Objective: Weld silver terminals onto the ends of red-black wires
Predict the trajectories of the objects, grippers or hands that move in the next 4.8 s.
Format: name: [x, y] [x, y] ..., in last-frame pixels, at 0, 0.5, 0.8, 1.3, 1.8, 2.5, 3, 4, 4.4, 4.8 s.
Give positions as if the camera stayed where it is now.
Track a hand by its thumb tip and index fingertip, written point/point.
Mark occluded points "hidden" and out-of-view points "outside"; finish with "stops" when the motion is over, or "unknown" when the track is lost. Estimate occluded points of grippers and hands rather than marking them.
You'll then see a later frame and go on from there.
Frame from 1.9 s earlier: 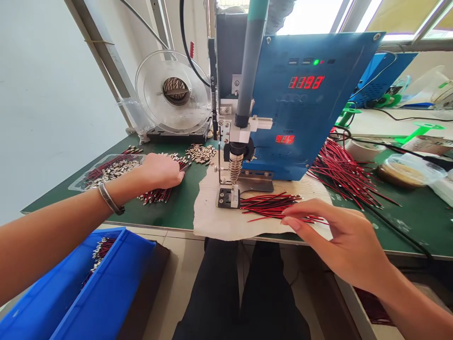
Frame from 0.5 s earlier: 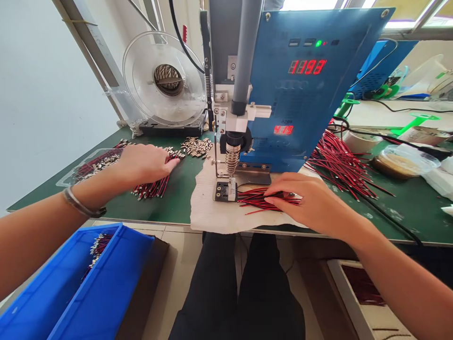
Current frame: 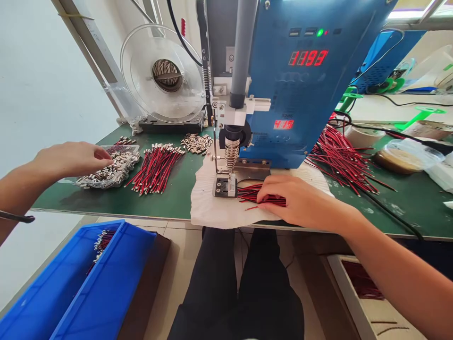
red-black wire: hidden hidden hidden hidden [260, 184] [263, 182] [260, 180] [253, 178] stops
small silver terminal: hidden hidden [110, 148] [153, 165] [201, 184] [214, 186] [217, 186] [225, 178] stops
left hand: [115, 161]/[106, 161] [117, 163]/[107, 164] [107, 149]/[98, 150] [185, 175]/[181, 180] [199, 185]/[198, 189] [208, 192]/[214, 193] [215, 189]/[217, 192] [220, 184]/[214, 189] stops
right hand: [259, 203]/[259, 206] [262, 190]/[258, 193] [256, 182]/[252, 186] [252, 187]/[250, 193] [258, 183]/[256, 189] [269, 184]/[261, 185] [256, 184]/[261, 187] [244, 176]/[250, 184] [242, 177]/[246, 184] [241, 176]/[245, 185]

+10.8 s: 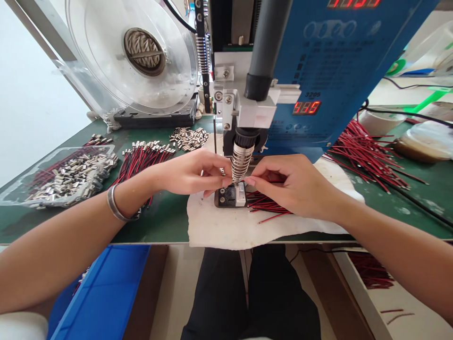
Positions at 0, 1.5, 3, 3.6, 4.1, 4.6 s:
left hand: [226, 185]/[223, 192] [225, 187]/[223, 194] [226, 188]/[226, 197] [221, 180]/[190, 185] [219, 165]/[192, 162] [218, 165]/[193, 162]
right hand: [248, 179]/[256, 189] [247, 184]/[250, 191] [250, 183]/[243, 191] [253, 183]/[244, 195] [254, 182]/[247, 195] [254, 182]/[249, 194]

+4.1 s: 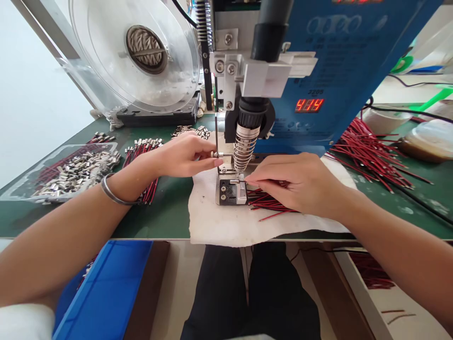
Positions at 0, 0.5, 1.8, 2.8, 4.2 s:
small silver terminal: [234, 181] [234, 181] [234, 182] [235, 181] [240, 174]
right hand: [255, 179]/[248, 192] [255, 179]/[250, 192] [255, 179]/[249, 192] [255, 180]/[247, 190] [258, 172]/[249, 182]

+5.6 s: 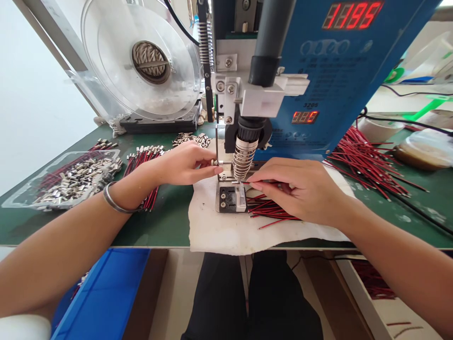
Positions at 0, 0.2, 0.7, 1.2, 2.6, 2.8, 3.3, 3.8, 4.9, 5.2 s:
red-black wire: [268, 183] [268, 183] [269, 190] [280, 242] [158, 173] [162, 173] [167, 173] [166, 167] hidden hidden
small silver terminal: [239, 183] [239, 183] [238, 189] [253, 217] [171, 161] [174, 162] [179, 161] hidden hidden hidden
left hand: [221, 171]/[196, 169] [221, 171]/[196, 169] [221, 171]/[196, 169] [237, 257]/[226, 265] [170, 171]/[155, 184] [175, 173]/[161, 184] [176, 176]/[161, 183] [167, 174]/[156, 182] [91, 182]/[68, 188] [95, 184]/[70, 189]
right hand: [258, 182]/[247, 192] [258, 183]/[248, 192] [258, 189]/[248, 197] [269, 243]/[255, 239] [323, 226]/[316, 234] [322, 226]/[316, 234] [323, 225]/[316, 237] [320, 224]/[314, 236] [293, 205]/[283, 208] [284, 194]/[273, 200]

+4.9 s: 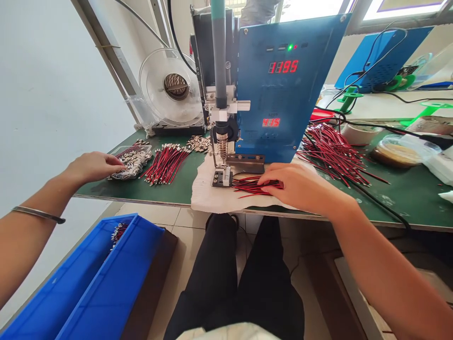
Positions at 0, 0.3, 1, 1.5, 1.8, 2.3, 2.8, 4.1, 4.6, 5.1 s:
red-black wire: hidden hidden hidden [253, 175] [251, 173] [246, 172] stops
small silver terminal: hidden hidden [125, 153] [198, 181] [202, 178] [209, 173] [212, 175] [223, 169] stops
left hand: [134, 164]/[120, 169] [137, 165]/[121, 169] [136, 153]/[125, 157] [194, 185]/[193, 188] [202, 186]/[201, 189] [207, 176]/[211, 180] [210, 178]/[214, 183] [219, 172]/[214, 177] stops
right hand: [264, 184]/[258, 188] [259, 177]/[252, 182] [247, 184]/[249, 188] [248, 178]/[251, 181] [245, 174]/[249, 179] [241, 171]/[246, 176] [238, 168]/[242, 174] stops

